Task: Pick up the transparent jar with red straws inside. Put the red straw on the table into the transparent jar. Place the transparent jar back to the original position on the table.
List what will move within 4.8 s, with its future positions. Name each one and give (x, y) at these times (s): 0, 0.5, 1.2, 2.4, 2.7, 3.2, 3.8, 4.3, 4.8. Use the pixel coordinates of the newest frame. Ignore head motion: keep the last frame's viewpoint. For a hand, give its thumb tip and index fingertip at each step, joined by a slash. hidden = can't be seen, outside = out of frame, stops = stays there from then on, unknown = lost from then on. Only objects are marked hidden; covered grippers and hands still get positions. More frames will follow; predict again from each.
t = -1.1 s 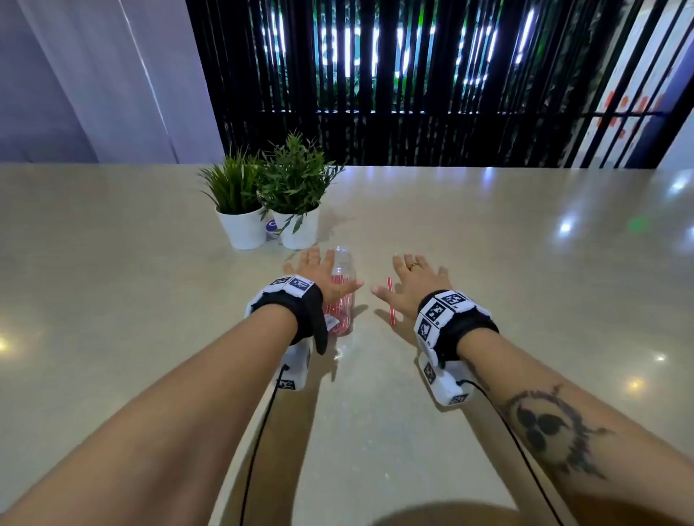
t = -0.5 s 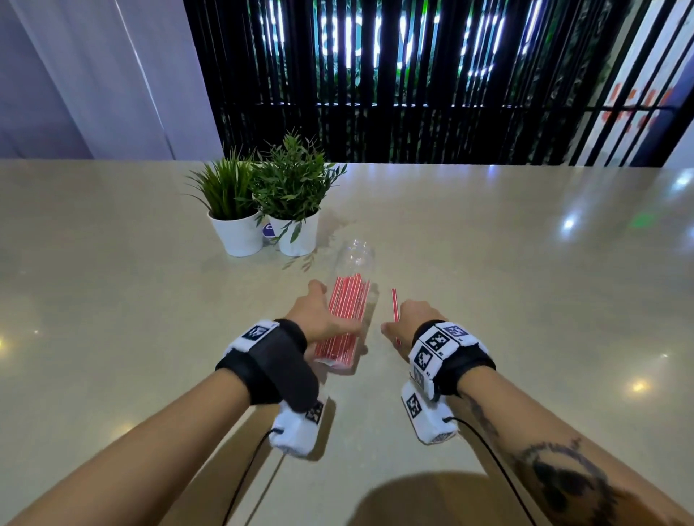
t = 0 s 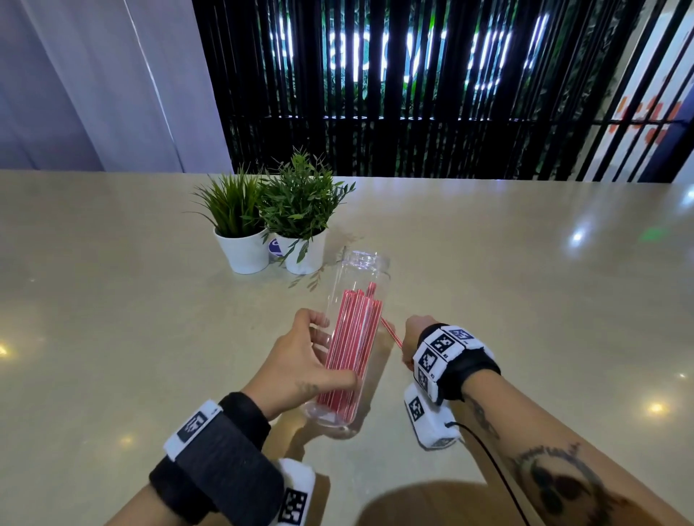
transparent jar with red straws: (350, 342) (335, 338) (324, 326) (346, 321) (347, 320) (353, 313) (366, 290) (371, 243) (373, 248)
single red straw: (395, 337) (396, 328) (433, 278) (352, 284) hidden hidden hidden hidden hidden
left hand: (363, 381)/(334, 324) (360, 380)/(323, 321) (348, 373)/(311, 310) (373, 370)/(325, 309) (371, 368)/(323, 307) (381, 363)/(335, 300) (359, 313)/(349, 282) (368, 264)/(353, 243) (365, 272)/(356, 252)
right hand: (407, 347)/(416, 351) (408, 348)/(409, 354) (428, 291)/(432, 279) (360, 230)/(368, 248) (395, 203)/(387, 178) (353, 326)/(360, 277) (370, 309)/(371, 266) (379, 260)/(383, 224) (381, 263)/(387, 236)

